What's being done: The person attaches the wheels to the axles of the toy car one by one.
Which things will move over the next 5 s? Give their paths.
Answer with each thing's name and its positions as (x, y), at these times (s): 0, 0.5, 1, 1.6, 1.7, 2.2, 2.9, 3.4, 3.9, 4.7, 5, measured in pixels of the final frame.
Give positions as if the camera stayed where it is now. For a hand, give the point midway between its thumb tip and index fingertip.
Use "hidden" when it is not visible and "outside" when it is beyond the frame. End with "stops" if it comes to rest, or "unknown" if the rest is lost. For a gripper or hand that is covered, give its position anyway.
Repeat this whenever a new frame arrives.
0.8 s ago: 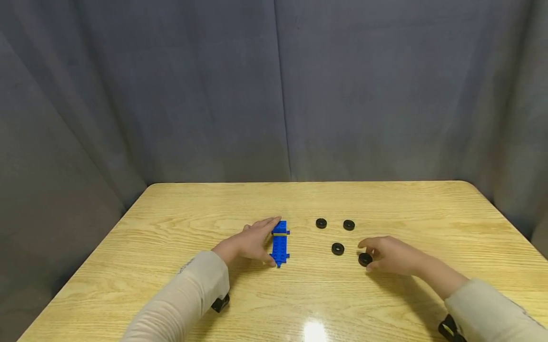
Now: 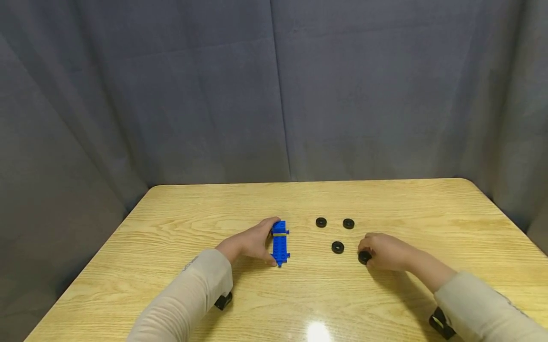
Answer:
blue toy car chassis: (280, 243) (280, 245) (280, 245) (284, 239) (285, 240) (286, 239) (292, 238) (294, 238) (296, 238) stops
black toy wheel: (365, 256) (366, 253) (358, 250) (351, 242) (349, 241) (342, 240) (336, 240) (332, 242) (327, 244) (319, 248) (317, 249)
left hand: (280, 236) (280, 237) (281, 236) (284, 232) (285, 232) (287, 232) (292, 231) (293, 231) (296, 231) stops
right hand: (360, 254) (361, 254) (353, 250) (346, 240) (345, 238) (338, 239) (332, 238) (328, 240) (323, 242) (315, 244) (314, 245)

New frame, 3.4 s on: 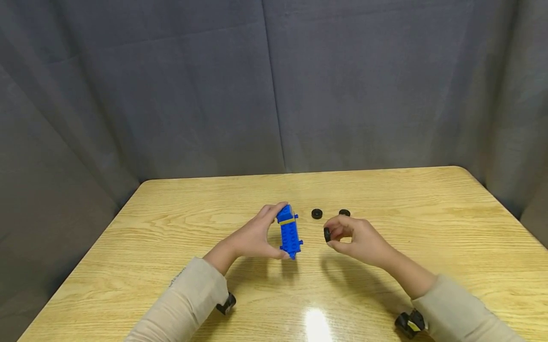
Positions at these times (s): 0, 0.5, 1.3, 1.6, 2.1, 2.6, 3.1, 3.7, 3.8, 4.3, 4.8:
black toy wheel: (327, 235) (322, 237) (314, 241) (312, 242) (310, 243) stops
right hand: (323, 233) (319, 234) (311, 236) (310, 238) (308, 237) (307, 238) stops

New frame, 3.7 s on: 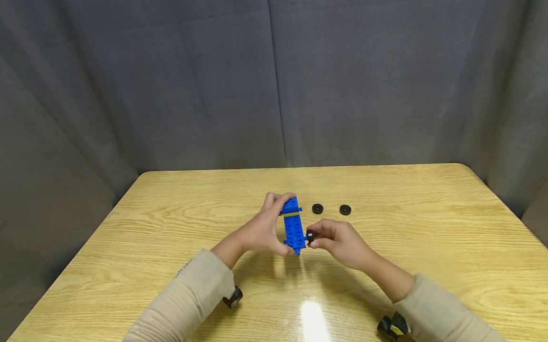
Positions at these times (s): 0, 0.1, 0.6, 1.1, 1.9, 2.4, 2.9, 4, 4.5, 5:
right hand: (308, 233) (308, 233) (308, 233) (306, 237) (309, 232) (310, 231) (315, 230) (333, 224) stops

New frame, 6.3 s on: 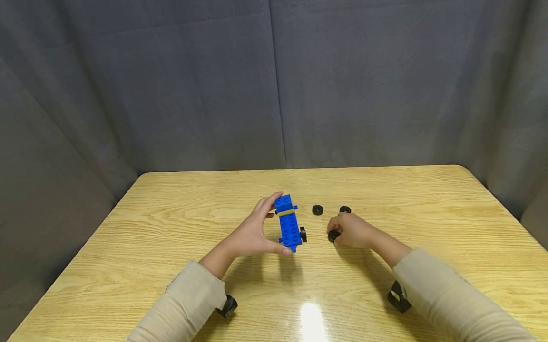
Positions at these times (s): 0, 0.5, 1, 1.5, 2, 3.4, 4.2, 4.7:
blue toy car chassis: (289, 223) (288, 224) (289, 225) (288, 227) (291, 229) (300, 235) stops
black toy wheel: (303, 234) (303, 234) (303, 237) (303, 238) (306, 241) (315, 247) (313, 253) (313, 255)
black toy wheel: (334, 236) (334, 234) (330, 227) (325, 220) (322, 219) (315, 217) stops
left hand: (288, 217) (288, 217) (288, 219) (288, 221) (291, 223) (299, 227) (299, 231) (298, 232)
right hand: (330, 234) (329, 232) (326, 224) (321, 220) (319, 217) (313, 214) stops

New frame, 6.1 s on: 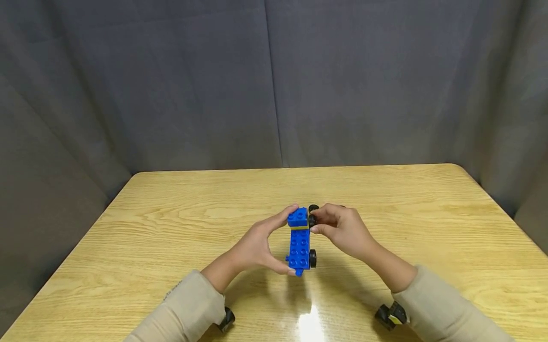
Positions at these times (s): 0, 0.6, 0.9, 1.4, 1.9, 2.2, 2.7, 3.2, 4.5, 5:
blue toy car chassis: (300, 241) (301, 242) (301, 239) (291, 235) (282, 235) (279, 239) (279, 238) (280, 236) (275, 229) (282, 224)
black toy wheel: (313, 258) (316, 257) (316, 252) (307, 246) (298, 244) (294, 246) (294, 244) (297, 239) (292, 225) (297, 210)
black toy wheel: (312, 220) (313, 223) (311, 220) (300, 219) (289, 218) (285, 221) (285, 223) (284, 222) (276, 217) (276, 214)
left hand: (297, 233) (301, 234) (299, 230) (291, 228) (286, 229) (285, 234) (281, 233) (281, 227) (270, 216) (270, 219)
right hand: (311, 219) (311, 221) (313, 220) (328, 216) (338, 211) (342, 207) (344, 207) (340, 207) (338, 212) (339, 212)

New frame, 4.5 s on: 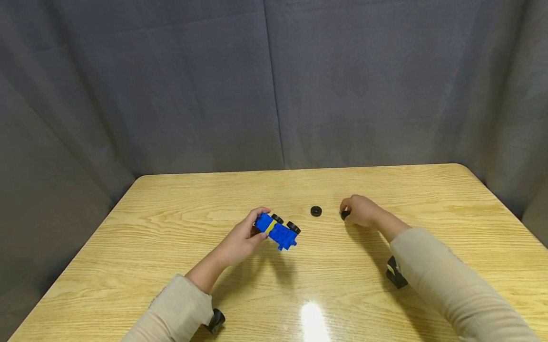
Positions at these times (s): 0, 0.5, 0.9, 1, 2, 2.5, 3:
blue toy car chassis: (277, 231) (283, 226) (283, 222) (282, 221) (272, 215) (275, 215) (279, 216)
black toy wheel: (294, 227) (298, 211) (294, 202) (293, 201) (277, 196) (280, 197) (285, 198)
black toy wheel: (345, 214) (347, 215) (346, 213) (345, 213) (331, 211) (325, 211) (316, 209)
right hand: (340, 213) (341, 214) (340, 211) (340, 210) (327, 210) (321, 210) (313, 209)

